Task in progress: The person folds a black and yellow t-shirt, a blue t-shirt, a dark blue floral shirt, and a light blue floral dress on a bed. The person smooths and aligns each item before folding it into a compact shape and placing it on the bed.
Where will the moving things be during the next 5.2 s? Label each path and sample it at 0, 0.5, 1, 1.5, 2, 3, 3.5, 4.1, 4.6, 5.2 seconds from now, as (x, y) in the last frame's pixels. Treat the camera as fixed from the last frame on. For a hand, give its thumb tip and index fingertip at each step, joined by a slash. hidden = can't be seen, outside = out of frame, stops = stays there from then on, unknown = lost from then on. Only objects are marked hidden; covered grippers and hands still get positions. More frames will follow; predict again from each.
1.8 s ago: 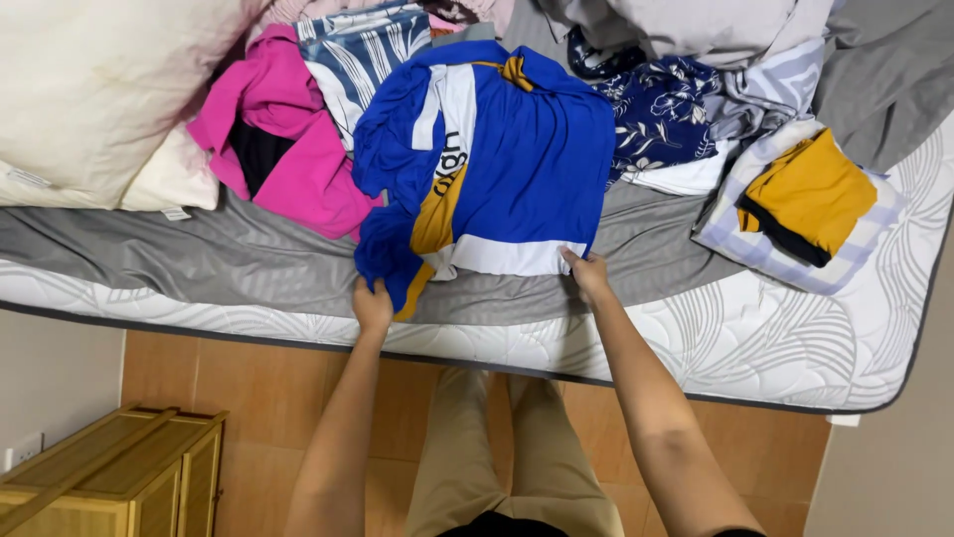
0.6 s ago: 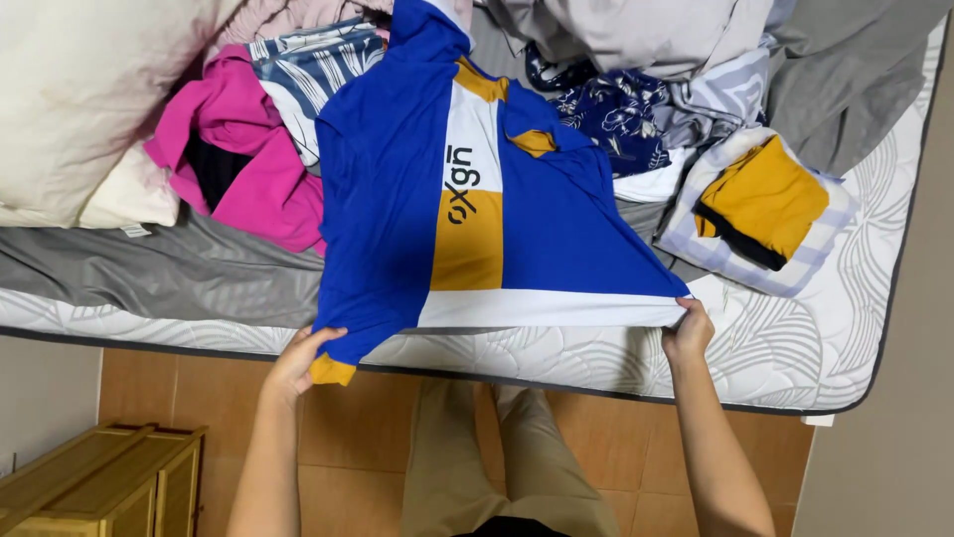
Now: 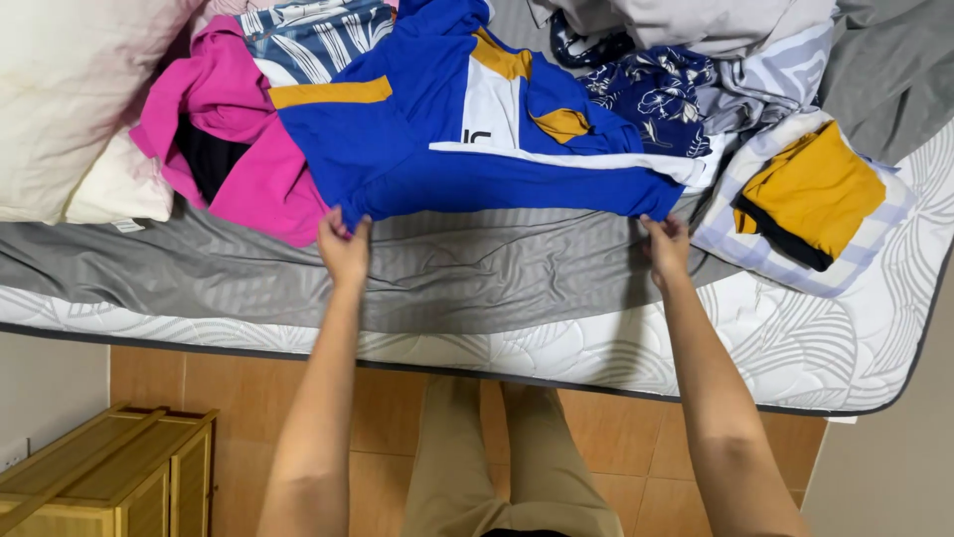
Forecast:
blue t-shirt with white and yellow panels: (477, 134) (475, 138) (479, 237) (478, 243) (490, 240) (523, 233) (539, 249) (515, 290) (507, 288) (498, 245)
dark blue floral garment: (656, 97) (656, 97) (656, 97) (656, 97) (669, 164) (684, 201) stops
left hand: (364, 213)/(339, 206) (290, 203)/(291, 205) (318, 304)/(320, 306) (385, 256)/(353, 230) (451, 242)/(444, 201) (486, 164)/(493, 150) (368, 148)/(359, 146) (398, 232)/(372, 231) (326, 221)/(333, 224) (367, 255)/(346, 239)
right hand: (646, 213)/(663, 208) (706, 192)/(693, 185) (666, 299)/(669, 303) (588, 262)/(618, 244) (719, 184)/(748, 170) (712, 204)/(725, 213) (702, 249)/(732, 246) (661, 295)/(675, 296) (677, 281)/(676, 281) (662, 224)/(685, 231)

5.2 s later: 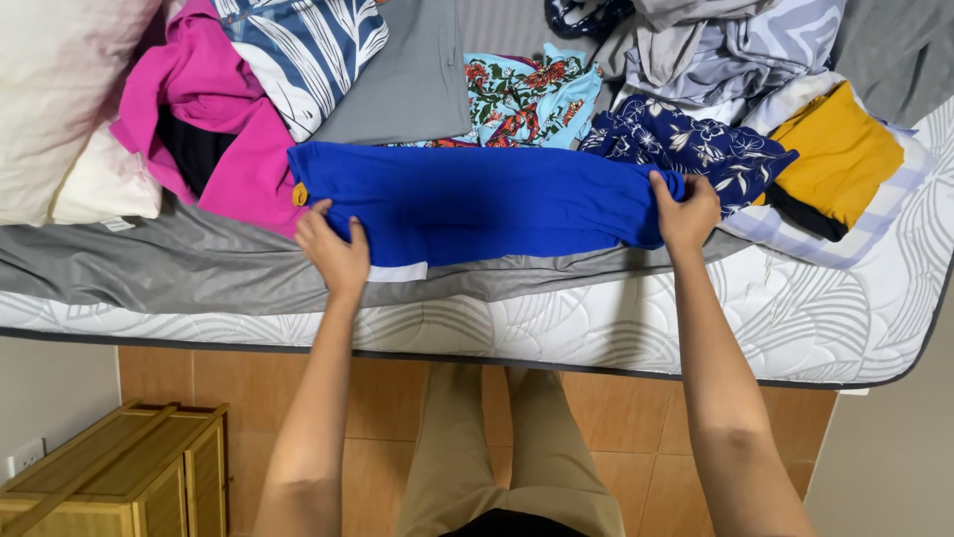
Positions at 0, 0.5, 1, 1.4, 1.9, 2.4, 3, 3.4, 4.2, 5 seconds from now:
blue t-shirt with white and yellow panels: (484, 203) (493, 200) (492, 197) (486, 195) (477, 193) (478, 203) (489, 200) (489, 208) (476, 207) (502, 210)
left hand: (348, 219)/(324, 202) (368, 241)/(352, 216) (385, 252)/(349, 221) (379, 283)/(367, 250) (357, 268)/(343, 251) (305, 222)/(297, 213) (459, 245)/(465, 229) (497, 258)/(493, 223) (506, 251)/(474, 211) (485, 228)/(458, 214)
right hand: (657, 173)/(681, 180) (721, 133)/(707, 161) (666, 170)/(681, 162) (498, 242)/(498, 214) (375, 247)/(379, 245) (391, 230)/(400, 229) (662, 228)/(661, 230) (694, 211)/(697, 218) (661, 230)/(660, 226) (669, 214)/(681, 196)

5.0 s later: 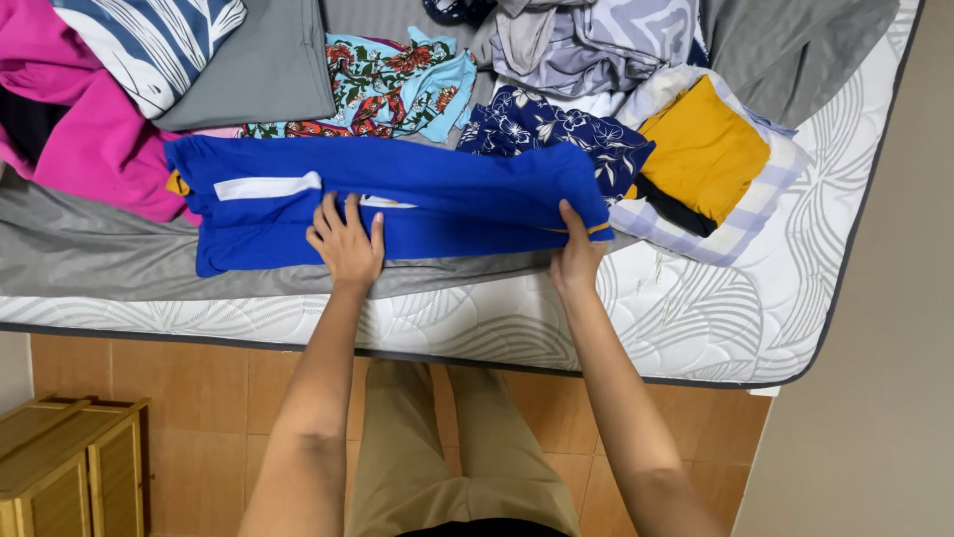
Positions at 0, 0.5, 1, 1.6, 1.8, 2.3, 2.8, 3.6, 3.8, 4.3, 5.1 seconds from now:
blue t-shirt with white and yellow panels: (395, 198) (324, 208) (261, 209) (256, 207) (265, 205) (260, 203) (271, 201) (260, 194) (257, 198) (315, 203) (274, 186)
left hand: (384, 217)/(355, 202) (281, 194)/(318, 204) (264, 204)/(237, 189) (198, 190)/(191, 187) (190, 172)/(187, 181) (173, 190)/(178, 197) (197, 208)/(199, 229) (220, 211)/(225, 153) (244, 231)/(229, 170) (270, 227)/(276, 180) (277, 197)/(284, 201)
right hand: (563, 207)/(578, 188) (431, 201)/(449, 181) (336, 239)/(336, 230) (376, 217)/(398, 210) (385, 219)/(396, 217) (388, 214)/(393, 210) (388, 206)/(391, 205) (362, 251)/(383, 173) (361, 201)/(391, 185) (427, 197)/(424, 192) (254, 234)/(245, 220)

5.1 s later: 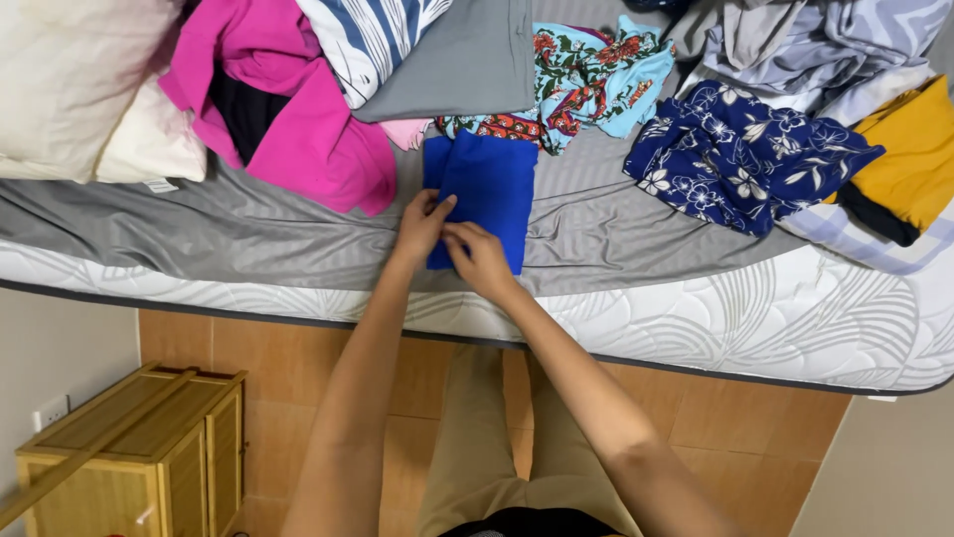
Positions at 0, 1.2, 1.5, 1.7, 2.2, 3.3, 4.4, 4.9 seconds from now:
blue t-shirt with white and yellow panels: (483, 194) (584, 231) (737, 182) (875, 167) (922, 163) (934, 196) stops
dark blue floral garment: (745, 155) (745, 155) (745, 155) (745, 155) (745, 155) (745, 155) (588, 95) (642, 153)
left hand: (445, 199)/(448, 203) (552, 207)/(552, 209) (696, 166)/(682, 150) (786, 169)/(770, 154) (819, 181)/(834, 139) (731, 166)/(729, 139) (455, 183)/(425, 138) (739, 270)/(717, 217)
right hand: (450, 239)/(443, 225) (620, 194)/(601, 195) (753, 212)/(735, 188) (872, 208)/(871, 183) (867, 178)/(915, 145) (773, 202)/(805, 156) (888, 95)/(836, 112) (799, 276)/(772, 212)

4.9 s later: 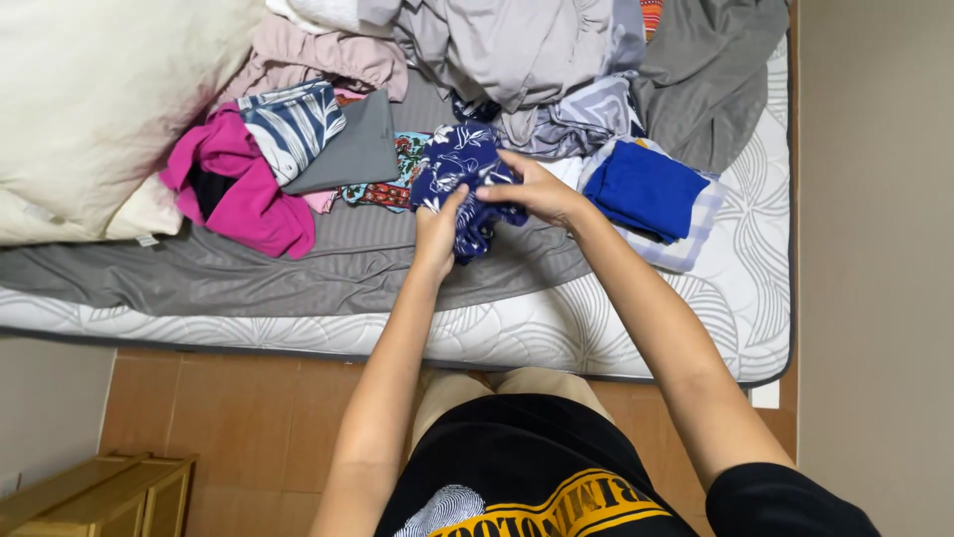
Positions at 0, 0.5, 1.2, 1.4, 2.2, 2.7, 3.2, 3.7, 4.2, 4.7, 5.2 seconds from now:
dark blue floral garment: (465, 186) (453, 204) (416, 200) (411, 213) (417, 215) (426, 211) (421, 215) (398, 188) (398, 197) (385, 197) (387, 209)
left hand: (464, 188)/(461, 175) (425, 196)/(432, 200) (332, 147)/(337, 149) (295, 166)/(296, 166) (393, 149)/(390, 137) (419, 159)/(379, 119) (409, 187)/(412, 126) (349, 134)/(340, 124) (341, 123)/(368, 124) (306, 139)/(304, 126) (324, 140)/(336, 124)
right hand: (485, 181)/(477, 162) (473, 162)/(476, 143) (499, 220)/(483, 206) (511, 196)/(502, 185) (409, 194)/(417, 161) (423, 159)/(431, 163) (441, 151)/(415, 111) (452, 115)/(438, 97) (396, 189)/(383, 165) (421, 182)/(420, 166) (418, 205)/(399, 184)

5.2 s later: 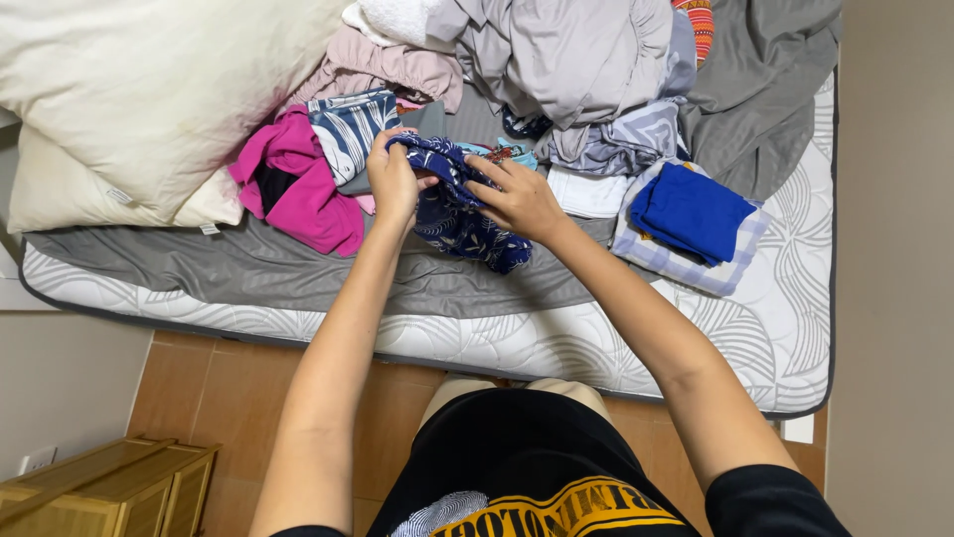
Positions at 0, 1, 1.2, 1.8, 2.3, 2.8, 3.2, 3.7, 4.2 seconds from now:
dark blue floral garment: (459, 206) (482, 207) (482, 220) (478, 222) (464, 227) (485, 245) (510, 230) (571, 182) (569, 183)
left hand: (399, 144)/(412, 130) (448, 164)/(455, 153) (433, 189)/(415, 164) (445, 180)/(435, 163) (419, 186)/(417, 166) (448, 197)/(451, 198) (505, 194)/(499, 162) (488, 211)/(499, 207) (511, 214)/(515, 225)
right hand: (483, 206)/(470, 185) (513, 211)/(508, 192) (528, 209)/(525, 199) (473, 257)/(503, 206) (499, 251)/(497, 223) (557, 203)/(547, 205) (515, 190)/(508, 161) (627, 134)/(623, 121) (618, 140)/(603, 117)

